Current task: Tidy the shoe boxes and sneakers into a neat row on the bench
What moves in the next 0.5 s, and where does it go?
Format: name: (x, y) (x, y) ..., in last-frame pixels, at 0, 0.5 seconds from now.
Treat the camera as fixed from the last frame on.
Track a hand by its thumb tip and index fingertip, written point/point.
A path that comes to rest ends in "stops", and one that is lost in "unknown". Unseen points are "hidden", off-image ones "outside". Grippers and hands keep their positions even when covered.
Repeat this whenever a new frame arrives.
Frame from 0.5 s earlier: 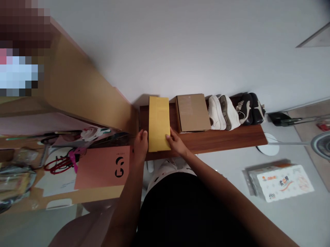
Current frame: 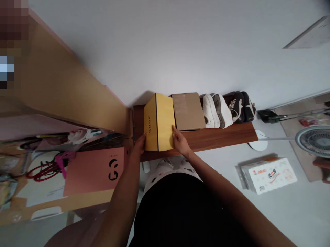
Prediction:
yellow shoe box: (158, 123) (151, 121)
left hand: (147, 133)/(151, 134) (138, 130)/(136, 128)
right hand: (172, 134)/(172, 126) (162, 132)/(162, 127)

